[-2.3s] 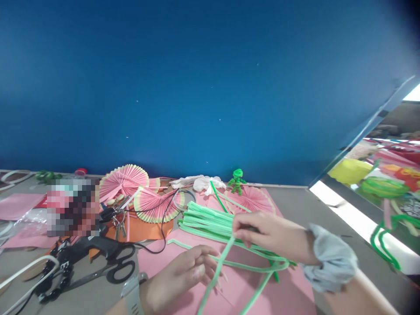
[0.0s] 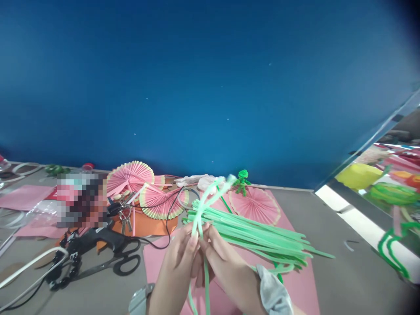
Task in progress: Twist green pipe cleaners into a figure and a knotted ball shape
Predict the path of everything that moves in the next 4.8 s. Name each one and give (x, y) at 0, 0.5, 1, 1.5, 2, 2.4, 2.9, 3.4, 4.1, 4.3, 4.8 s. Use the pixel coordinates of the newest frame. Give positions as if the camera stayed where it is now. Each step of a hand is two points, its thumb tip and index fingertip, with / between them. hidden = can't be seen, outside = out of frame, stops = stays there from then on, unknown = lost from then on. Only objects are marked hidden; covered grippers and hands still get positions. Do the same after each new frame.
light green pipe cleaner: (195, 229) (201, 236) (201, 241) (199, 240) (203, 242) (204, 241) (205, 244) (225, 240) (256, 229) (255, 223) (265, 234)
light green pipe cleaner: (202, 233) (206, 233) (209, 240) (204, 239) (207, 238) (208, 239) (210, 239) (229, 240) (259, 229) (259, 225) (270, 235)
left hand: (196, 236)/(197, 224) (205, 239)/(205, 239) (206, 245)/(210, 257) (203, 242)/(206, 257) (204, 246)/(200, 267) (206, 247)/(207, 258) (208, 246)/(204, 268) (213, 256)/(208, 277) (213, 254)/(217, 271) (208, 248)/(204, 264) (207, 261)/(201, 284)
right hand: (200, 233)/(198, 243) (214, 224)/(208, 220) (214, 219)/(196, 226) (205, 228)/(194, 224) (209, 225)/(194, 235) (208, 222)/(195, 232) (211, 222)/(205, 238) (249, 190)/(250, 201) (319, 165)/(321, 179) (318, 164)/(326, 179) (329, 164)/(343, 178)

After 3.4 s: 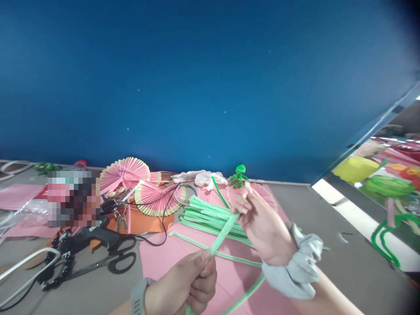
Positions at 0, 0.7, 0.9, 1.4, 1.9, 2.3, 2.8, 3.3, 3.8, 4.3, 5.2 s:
light green pipe cleaner: (220, 236) (253, 224) (252, 219) (261, 229) (223, 201) (208, 208) (186, 232) (202, 301) outside (201, 307) (199, 296)
light green pipe cleaner: (222, 238) (255, 225) (254, 219) (263, 230) (225, 202) (210, 209) (188, 233) (204, 303) outside (204, 311) (203, 300)
left hand: (208, 252)/(203, 273) (209, 250)/(213, 266) (204, 243)/(199, 260) (203, 257)/(196, 281) (152, 199)/(159, 200) (138, 195)/(141, 197) (120, 187)/(116, 207) (163, 211)/(162, 220) (181, 232)/(194, 222) (195, 237)/(196, 220) (194, 240)/(199, 256)
right hand: (246, 184)/(247, 196) (318, 157)/(320, 172) (317, 157)/(325, 172) (328, 156)/(343, 170) (313, 160)/(321, 176) (279, 171)/(281, 186) (245, 196)/(246, 220) (216, 223)/(218, 251) (206, 245)/(205, 258) (197, 255)/(199, 263) (210, 233)/(210, 244)

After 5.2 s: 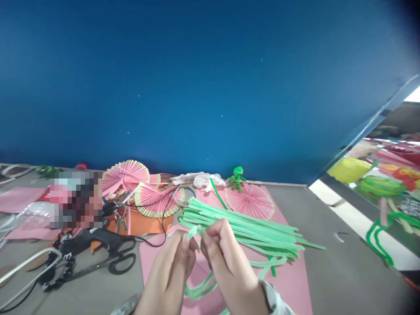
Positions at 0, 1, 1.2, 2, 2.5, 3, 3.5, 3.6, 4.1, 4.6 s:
light green pipe cleaner: (197, 291) (195, 288) (194, 288) (195, 284) (194, 301) (195, 309) (198, 313) (198, 310) (180, 243) (181, 265)
light green pipe cleaner: (200, 295) (197, 294) (197, 293) (198, 287) (196, 305) (197, 311) outside (200, 313) (182, 243) (183, 267)
left hand: (192, 238)/(197, 254) (195, 248)/(192, 275) (194, 242)/(195, 264) (191, 236)/(196, 245) (191, 232)/(193, 229) (188, 237)/(193, 228) (188, 244)/(188, 232) (189, 241)/(190, 231) (187, 240)/(192, 226) (190, 254)/(200, 238)
right hand: (208, 232)/(207, 243) (206, 243)/(202, 253) (205, 238)/(203, 249) (207, 229)/(208, 243) (199, 230)/(199, 241) (195, 232)/(195, 242) (192, 237)/(192, 248) (192, 239)/(191, 250) (195, 258)/(184, 244) (186, 289)/(187, 262)

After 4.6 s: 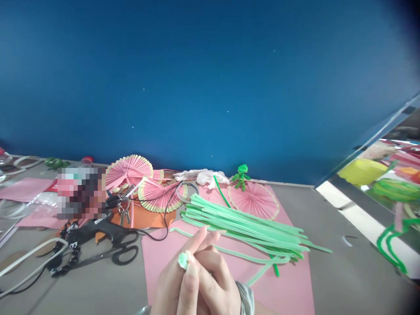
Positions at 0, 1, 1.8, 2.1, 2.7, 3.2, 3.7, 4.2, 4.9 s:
light green pipe cleaner: (182, 260) (168, 239) (175, 250) (178, 254) (177, 257) (171, 255) (173, 254) (177, 243) (175, 236)
light green pipe cleaner: (184, 262) (174, 236) (181, 248) (180, 253) (181, 255) (173, 254) (177, 252) (179, 243) (177, 236)
left hand: (192, 249)/(202, 234) (166, 203)/(167, 196) (163, 201)/(163, 225) (163, 202)/(162, 225) (163, 196)/(159, 219) (165, 196)/(158, 217) (159, 195)/(155, 216) (158, 201)/(156, 223) (155, 201)/(148, 215)
right hand: (186, 283)/(189, 257) (179, 264)/(172, 260) (182, 261)/(172, 247) (177, 265)/(179, 268) (192, 239)/(182, 277) (176, 274)/(180, 299) (180, 270)/(182, 280) (185, 251)/(186, 269) (192, 239)/(194, 264)

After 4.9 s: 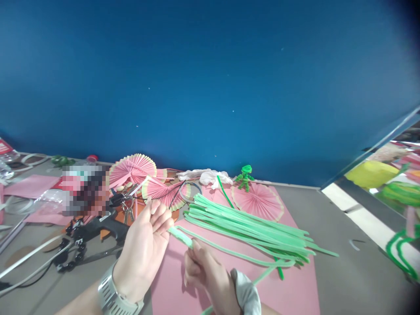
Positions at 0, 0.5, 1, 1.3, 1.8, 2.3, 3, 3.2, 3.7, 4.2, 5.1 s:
light green pipe cleaner: (180, 236) (173, 241) (177, 236) (171, 223) (176, 224) (178, 221) (178, 216) (183, 218) (184, 217) (186, 218) (181, 218)
light green pipe cleaner: (182, 236) (175, 241) (179, 237) (172, 221) (171, 225) (172, 222) (180, 214) (187, 215) (190, 214) (196, 218) (197, 222)
left hand: (160, 201)/(153, 214) (143, 198)/(147, 220) (136, 201)/(149, 220) (188, 229)/(194, 221) (190, 232)/(200, 229) (191, 230)/(198, 232) (190, 225)/(192, 218) (190, 223)/(192, 229) (191, 226)/(191, 231) (190, 227)/(192, 230) (185, 222)/(188, 225)
right hand: (196, 239)/(199, 265) (189, 249)/(190, 271) (199, 242)/(198, 267) (203, 238)/(196, 249) (193, 241)/(187, 249) (196, 238)/(189, 235) (192, 234)/(194, 239) (193, 231)/(193, 239) (194, 226)/(195, 236) (199, 233)/(201, 237) (201, 231)/(202, 231)

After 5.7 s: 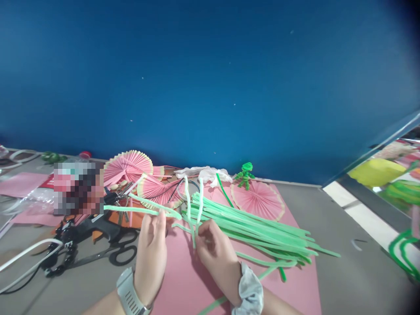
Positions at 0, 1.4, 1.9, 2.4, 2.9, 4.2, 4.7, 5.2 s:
light green pipe cleaner: (167, 215) (186, 222) (190, 223) (184, 223) (182, 225) (195, 230) (171, 210) (175, 207)
light green pipe cleaner: (195, 221) (209, 218) (203, 220) (217, 209) (200, 216) (213, 263) (195, 226) (195, 226)
left hand: (163, 220)/(167, 215) (189, 230)/(197, 223) (192, 230)/(197, 224) (186, 224)/(193, 224) (186, 227)/(190, 230) (203, 241)/(210, 243) (178, 215)/(179, 221) (184, 216)/(176, 209)
right hand: (198, 237)/(200, 238) (205, 229)/(206, 233) (200, 235)/(197, 233) (211, 222)/(210, 223) (236, 199)/(227, 206) (216, 230)/(215, 239) (186, 250)/(189, 268) (185, 247)/(187, 269)

